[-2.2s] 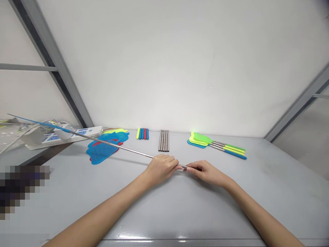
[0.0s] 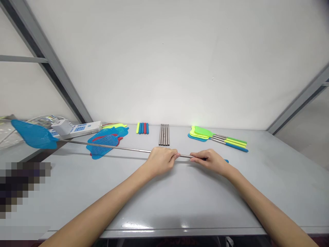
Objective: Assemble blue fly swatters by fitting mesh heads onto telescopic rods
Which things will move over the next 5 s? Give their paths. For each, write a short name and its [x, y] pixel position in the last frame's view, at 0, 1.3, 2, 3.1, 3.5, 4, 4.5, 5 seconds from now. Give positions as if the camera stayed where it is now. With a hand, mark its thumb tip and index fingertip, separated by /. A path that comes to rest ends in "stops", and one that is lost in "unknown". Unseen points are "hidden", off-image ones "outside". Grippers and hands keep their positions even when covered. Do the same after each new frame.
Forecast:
left hand: [178, 154]/[172, 161] [177, 151]/[172, 158] [176, 153]/[168, 158] [177, 152]/[168, 154] [176, 148]/[167, 154] [175, 148]/[167, 155] [174, 149]/[165, 155] [173, 149]/[171, 149]
right hand: [193, 159]/[194, 166] [196, 157]/[190, 153] [198, 156]/[197, 160] [200, 157]/[204, 163] [201, 154]/[203, 159] [202, 154]/[199, 155] unknown

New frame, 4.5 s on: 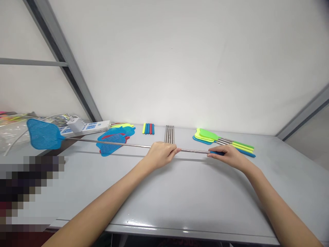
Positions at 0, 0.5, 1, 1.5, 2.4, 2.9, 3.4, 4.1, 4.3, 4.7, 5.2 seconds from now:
blue telescopic fly swatter: [140, 146] [140, 145] [146, 138] [145, 141] [144, 139] [145, 140] [150, 143] [153, 143] [154, 145] stops
left hand: [179, 150]/[171, 155] [178, 150]/[177, 150] [169, 144]/[173, 142] [178, 152]/[175, 150] [177, 152]/[168, 151] [173, 149]/[165, 150] [175, 150]/[168, 151] [172, 149]/[166, 149] [174, 150]/[167, 151] stops

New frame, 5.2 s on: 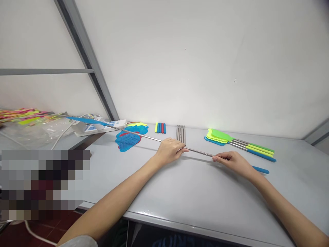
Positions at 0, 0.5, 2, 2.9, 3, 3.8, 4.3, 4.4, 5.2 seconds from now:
blue telescopic fly swatter: [168, 143] [168, 144] [173, 145] [175, 145] [174, 145] [175, 144] [187, 146] [194, 147] [199, 147]
left hand: [188, 150]/[182, 150] [187, 151]/[182, 151] [188, 150]/[182, 150] [188, 149]/[183, 151] [187, 149]/[182, 151] [186, 146]/[182, 150] [185, 146]/[183, 148] [184, 146]/[182, 149] [175, 143]/[166, 147]
right hand: [215, 158]/[218, 166] [216, 159]/[214, 164] [217, 156]/[220, 161] [218, 155]/[223, 162] [219, 151]/[222, 160] [226, 144]/[225, 152] [239, 141]/[238, 149] [245, 141]/[243, 149] [241, 144]/[242, 153]

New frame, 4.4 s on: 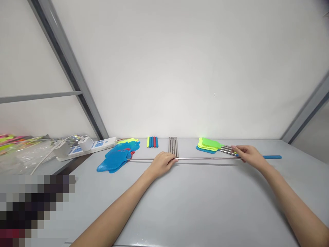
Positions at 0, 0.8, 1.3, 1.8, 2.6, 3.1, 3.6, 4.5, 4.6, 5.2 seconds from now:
blue telescopic fly swatter: [187, 158] [192, 158] [203, 168] [207, 180] [217, 177] [222, 179] [224, 184] [228, 177] [229, 177] [232, 176]
left hand: [177, 159]/[175, 162] [168, 158]/[159, 162] [179, 168]/[173, 174] [192, 183]/[186, 187] [181, 177]/[172, 182] [186, 179]/[180, 184] [192, 182]/[185, 189] [172, 159]/[164, 143] [172, 160]/[164, 144] [181, 174]/[175, 160]
right hand: [232, 147]/[233, 155] [229, 151]/[232, 160] [209, 169]/[211, 173] [200, 180]/[201, 185] [199, 176]/[202, 181] [199, 178]/[205, 184] [195, 181]/[199, 189] [202, 174]/[204, 181] [203, 173]/[205, 180] [207, 173]/[211, 180]

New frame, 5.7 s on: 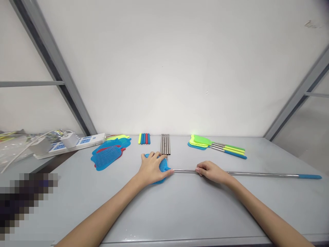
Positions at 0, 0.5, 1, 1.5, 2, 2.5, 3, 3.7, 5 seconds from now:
right hand: [196, 169]/[203, 176] [196, 170]/[202, 178] [194, 171]/[200, 180] [193, 170]/[199, 180] [193, 170]/[198, 181] [193, 171]/[198, 181] [194, 175]/[199, 181] stops

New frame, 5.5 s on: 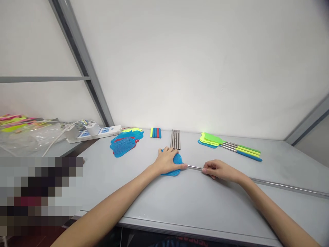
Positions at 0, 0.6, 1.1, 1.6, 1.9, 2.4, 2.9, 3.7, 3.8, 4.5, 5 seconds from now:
blue telescopic fly swatter: [235, 176] [234, 176] [232, 176] [234, 175] [233, 174] [231, 175] [233, 174] [234, 170] [231, 166] [225, 168] [224, 174]
left hand: [188, 167]/[179, 156] [188, 167]/[180, 156] [188, 167]/[179, 156] [188, 167]/[180, 156] [188, 166]/[180, 156] [188, 166]/[180, 156] [188, 166]/[180, 156] [186, 167]/[177, 159] [185, 165]/[175, 158] [182, 164]/[175, 159] [182, 169]/[176, 172]
right hand: [204, 170]/[209, 176] [204, 170]/[208, 177] [203, 170]/[208, 177] [203, 170]/[208, 176] [203, 169]/[207, 176] [203, 169]/[208, 176] [203, 169]/[209, 176] [195, 167]/[199, 175] [194, 166]/[197, 173] [193, 166]/[195, 171] [191, 170]/[196, 177]

